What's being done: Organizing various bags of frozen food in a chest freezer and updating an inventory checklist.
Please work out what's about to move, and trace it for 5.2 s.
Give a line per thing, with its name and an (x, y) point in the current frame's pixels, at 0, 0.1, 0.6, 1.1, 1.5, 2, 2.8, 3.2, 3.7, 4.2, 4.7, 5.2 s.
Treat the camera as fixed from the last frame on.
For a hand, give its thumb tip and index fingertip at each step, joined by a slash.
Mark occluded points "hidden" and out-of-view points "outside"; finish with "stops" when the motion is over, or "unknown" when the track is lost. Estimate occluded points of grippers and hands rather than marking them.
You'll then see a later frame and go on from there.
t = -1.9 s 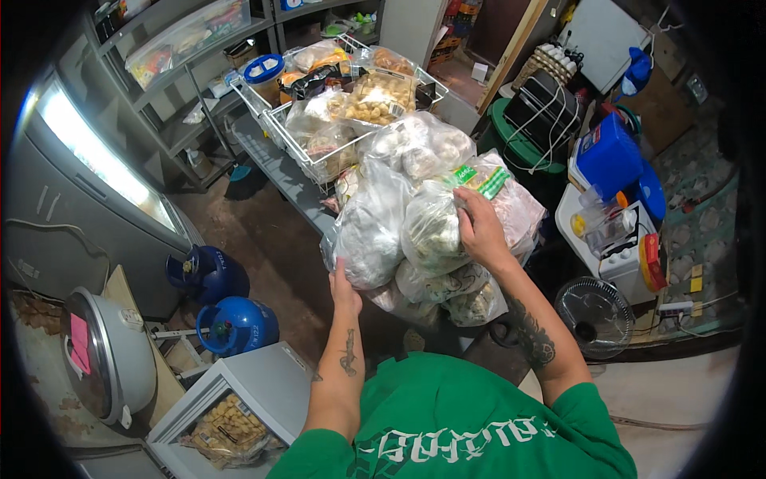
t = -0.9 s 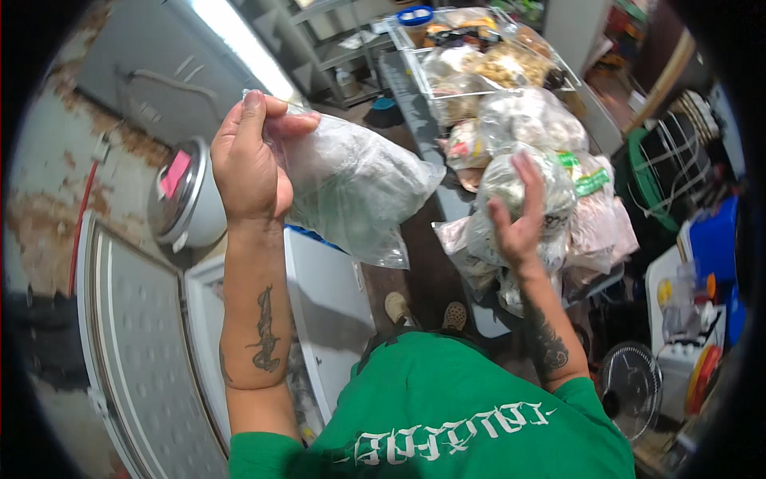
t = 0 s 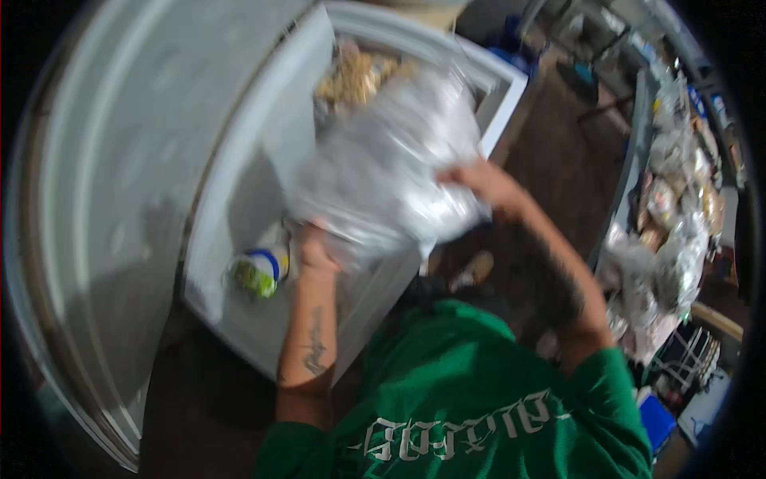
clear bag of white frozen food: (389, 168) (314, 171) (318, 276) (342, 273) (356, 317) (355, 285) (366, 252) (365, 235) (359, 249) (350, 242) (354, 241) (349, 230)
bag of pink meat with a yellow label: hidden hidden (379, 220) (379, 220) (373, 219) (366, 226) (378, 207) (370, 189) (382, 214) (359, 205) (382, 212) (378, 212)
left hand: (311, 216)/(313, 195) (245, 238)/(256, 215) (291, 288)/(285, 285) (338, 286)/(316, 270) (338, 344)/(327, 347) (324, 310)/(324, 315) (346, 251)/(349, 249) (353, 244)/(341, 241) (381, 244)/(380, 230) (371, 231)/(364, 230) (392, 205)/(378, 196) (350, 218)/(338, 215)
right hand: (431, 173)/(414, 171) (350, 157)/(347, 132) (449, 167)/(456, 158) (400, 223)/(409, 216) (378, 231)/(370, 221) (349, 216)/(352, 218) (382, 223)/(387, 218) (385, 194)/(387, 190) (392, 216)/(394, 212) (368, 218)/(369, 218) (392, 233)/(389, 232) (362, 235)/(350, 224)

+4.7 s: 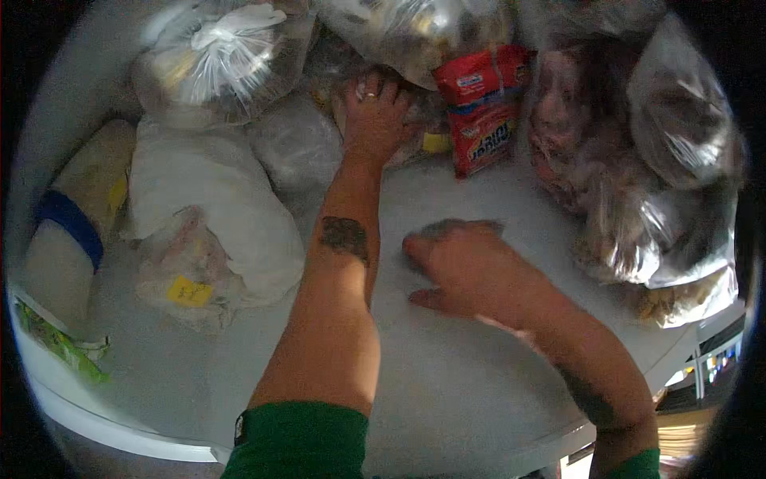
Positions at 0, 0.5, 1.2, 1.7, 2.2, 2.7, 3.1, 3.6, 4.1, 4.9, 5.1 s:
clear bag of white frozen food: (296, 144) (327, 200) (441, 384) stops
translucent carrier bag of green food packets: hidden hidden hidden (575, 397) (570, 396) (556, 398) (562, 401) (562, 428) (556, 432) (562, 417) (557, 412)
small wrapped green food packet: hidden hidden hidden hidden hidden hidden hidden hidden hidden (603, 427) (589, 405)
left hand: (418, 125)/(406, 87) (371, 219)/(316, 141) (241, 276)/(236, 255) (614, 439)/(605, 434) (587, 435)/(586, 431) (575, 427)/(577, 426) (590, 436)/(590, 435) (585, 454)/(584, 454) (576, 458)/(579, 463) (596, 432)/(603, 421) (586, 412)/(589, 398)
right hand: (429, 277)/(416, 249) (422, 391)/(399, 339) (429, 413)/(425, 416) (411, 380)/(403, 376) (551, 440)/(548, 432) (565, 424)/(568, 419) (557, 424)/(561, 418) (549, 458)/(548, 456) (536, 469)/(548, 455) (543, 457)/(550, 450) (561, 443)/(566, 441)

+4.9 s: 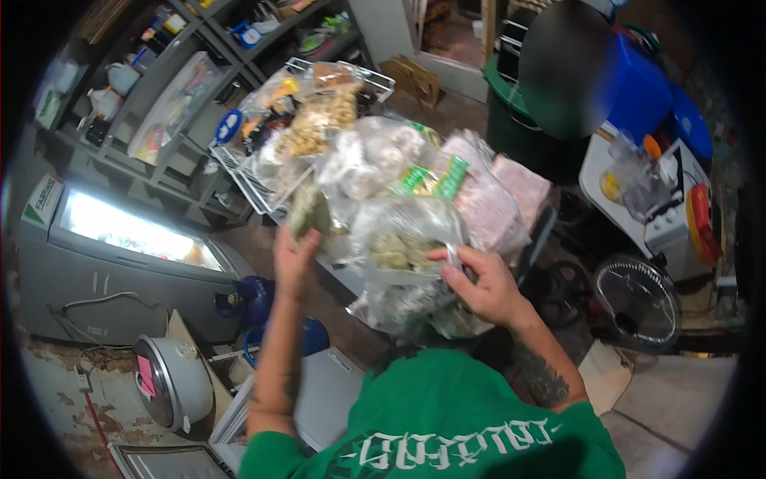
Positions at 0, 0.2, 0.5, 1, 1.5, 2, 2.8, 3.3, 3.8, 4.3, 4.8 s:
translucent carrier bag of green food packets: (405, 243) (420, 234) (422, 233) (500, 233) (521, 246) (408, 266) (360, 365) (479, 321) (396, 224) (423, 244) (426, 241)
small wrapped green food packet: (309, 212) (343, 263) (334, 268) (335, 278) (359, 294) (331, 404) (319, 355) (360, 352) (402, 311) (348, 336) (352, 289)
left hand: (319, 232)/(314, 213) (350, 270)/(351, 256) (352, 276)/(347, 267) (346, 276)/(340, 274) (358, 292)/(353, 290) (320, 397)/(326, 393) (311, 333)/(315, 335) (346, 320)/(349, 324) (399, 296)/(363, 259) (383, 281)/(378, 254) (407, 249)/(418, 233)
right hand: (442, 280)/(435, 244) (387, 296)/(389, 250) (425, 248)/(420, 242) (615, 247)/(600, 195) (577, 236)/(576, 197) (398, 251)/(379, 232) (357, 380)/(360, 386) (511, 305)/(496, 319) (415, 246)/(406, 232) (484, 241)/(460, 214) (450, 235)/(444, 204)

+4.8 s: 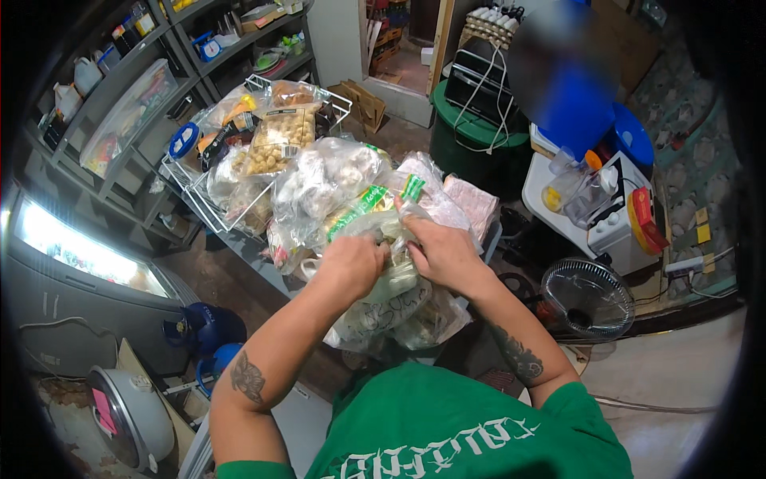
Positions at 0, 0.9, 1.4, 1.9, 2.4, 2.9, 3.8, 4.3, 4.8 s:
small wrapped green food packet: (325, 303) (336, 212) stops
small wrapped green food packet: hidden (391, 158) (400, 194) stops
rounded wrapped green food packet: hidden hidden (406, 258) (406, 258) (396, 255) (410, 258) (305, 312) (289, 302) (313, 304)
long wrapped green food packet: hidden hidden (373, 261) (373, 261) (370, 265) (367, 269) (295, 340) (272, 331) (291, 328)
left hand: (370, 265)/(379, 248) (343, 193)/(329, 169) (338, 162)/(328, 165) (312, 189)/(302, 185) (366, 265)/(377, 243) (352, 287)/(343, 269) (305, 366)/(300, 284) (257, 354)/(300, 276) (273, 369)/(322, 278)
right hand: (413, 247)/(407, 219) (385, 168)/(390, 173) (429, 199)/(425, 192) (436, 236)/(431, 218) (413, 273)/(402, 236) (413, 290)/(416, 229) (415, 305)/(402, 294) (377, 342)/(347, 310) (421, 281)/(418, 260)

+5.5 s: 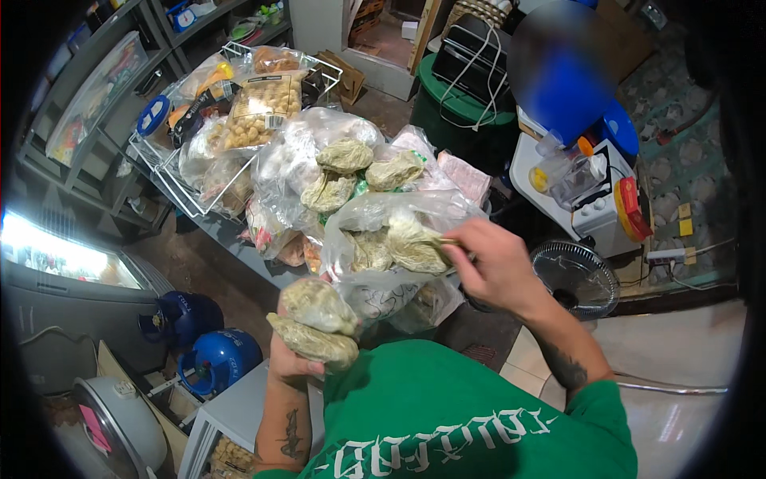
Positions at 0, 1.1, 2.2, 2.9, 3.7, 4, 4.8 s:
translucent carrier bag of green food packets: (389, 239) (406, 235) (382, 244) (384, 238) (361, 257) (388, 245) (387, 252)
rounded wrapped green food packet: (318, 305) (364, 316) (339, 307) (326, 313) (345, 335) hidden hidden
long wrapped green food packet: (314, 340) (338, 348) (313, 340) (315, 348) (336, 358) hidden hidden
green food packet with a white knotted end: (415, 245) (286, 356) (261, 345) (274, 369) (306, 376) hidden hidden
small wrapped green food packet: hidden hidden hidden (452, 330) (362, 395) hidden hidden
small wrapped green food packet: hidden hidden hidden hidden (385, 238) (430, 203) (374, 300)
left hand: (322, 366)/(310, 268) (252, 356)/(355, 274) (238, 349)/(339, 270) (244, 376)/(312, 276) (277, 378)/(334, 320) unknown
right hand: (456, 249)/(461, 243) (376, 301)/(352, 266) (389, 249)/(403, 226) (468, 337)/(448, 302) (392, 257)/(391, 237) (442, 218)/(447, 187) (375, 284)/(378, 254)

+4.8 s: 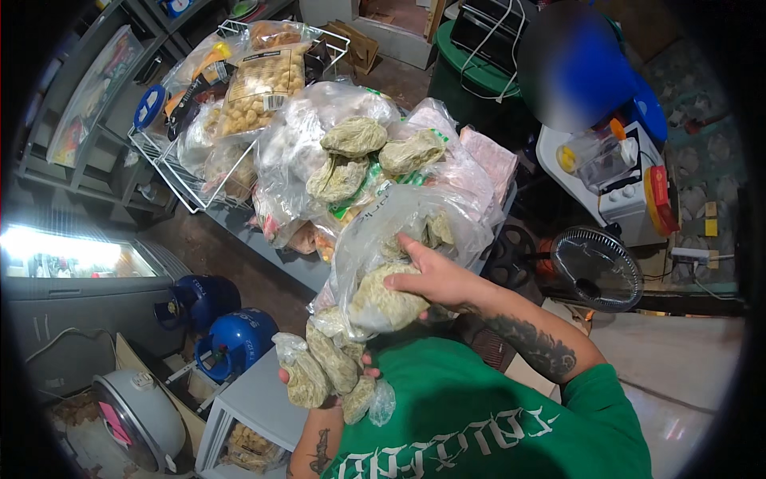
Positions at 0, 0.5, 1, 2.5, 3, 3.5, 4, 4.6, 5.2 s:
translucent carrier bag of green food packets: (401, 245) (402, 249) (400, 250) (396, 257) (402, 255) (402, 258) (415, 274) (411, 272) (405, 258)
rounded wrapped green food packet: hidden hidden hidden (337, 325) (390, 365) (401, 303) hidden hidden hidden
long wrapped green food packet: hidden hidden hidden (341, 362) (373, 393) (370, 367) (370, 401) (381, 351) (392, 271)
green food packet with a white knotted end: hidden hidden hidden (307, 378) (330, 398) (327, 356) (322, 386) (332, 379) (375, 369)
small wrapped green food packet: hidden hidden hidden hidden hidden (440, 335) (386, 249) hidden hidden
small wrapped green food packet: (387, 299) (418, 294) (397, 246) (398, 255) (398, 255) (398, 255) hidden hidden hidden
right hand: (387, 283)/(391, 245) (417, 287)/(421, 241) (410, 235)/(411, 210) (377, 326)/(369, 302) (397, 386)/(389, 333) (417, 310)/(399, 283) (380, 238)/(381, 255) (393, 385)/(400, 350) (404, 258)/(378, 250)

